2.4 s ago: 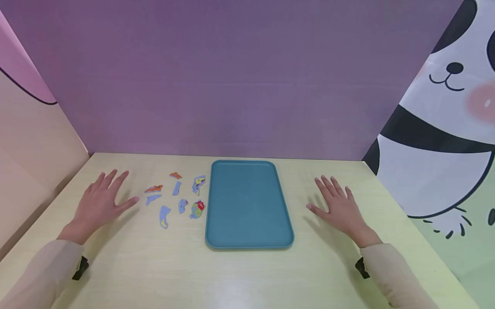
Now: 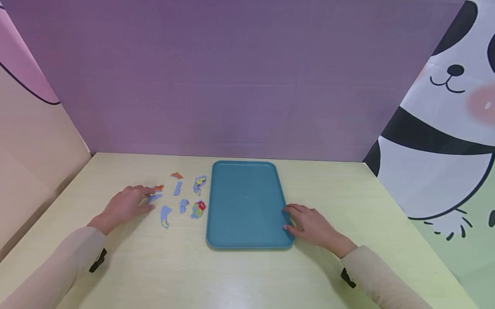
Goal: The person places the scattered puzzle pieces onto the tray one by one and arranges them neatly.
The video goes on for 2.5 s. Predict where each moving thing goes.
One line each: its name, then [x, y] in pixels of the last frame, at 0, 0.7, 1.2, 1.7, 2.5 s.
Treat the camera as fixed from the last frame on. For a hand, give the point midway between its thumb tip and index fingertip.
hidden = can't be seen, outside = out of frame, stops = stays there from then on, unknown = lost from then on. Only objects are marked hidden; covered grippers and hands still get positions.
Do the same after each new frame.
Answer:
light blue triangular puzzle piece: [154, 198] [155, 198] [156, 198] [159, 197] [174, 194]
left hand: [167, 197] [168, 198] [167, 199] [169, 199] [186, 195]

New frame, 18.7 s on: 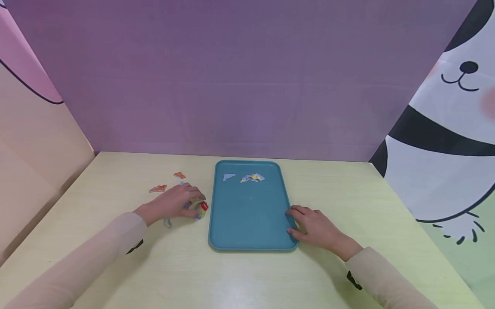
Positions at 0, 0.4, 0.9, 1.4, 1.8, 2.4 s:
red and green puzzle piece: [201, 209] [201, 209] [200, 210] [200, 209] [200, 205] [204, 196]
left hand: [214, 206] [214, 210] [214, 210] [213, 209] [214, 204] [217, 196]

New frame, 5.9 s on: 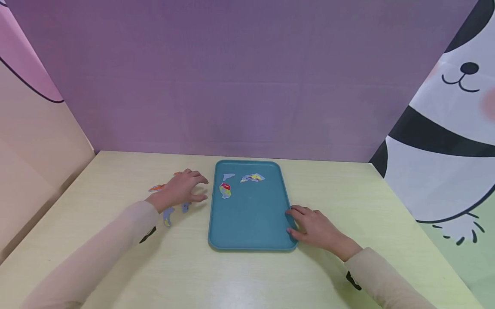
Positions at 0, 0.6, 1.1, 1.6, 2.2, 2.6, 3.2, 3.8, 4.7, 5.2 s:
small blue puzzle piece with dark marking: [186, 207] [186, 207] [186, 204] [186, 204] [186, 204] [186, 204] [192, 201] [207, 197] [236, 199] [244, 192]

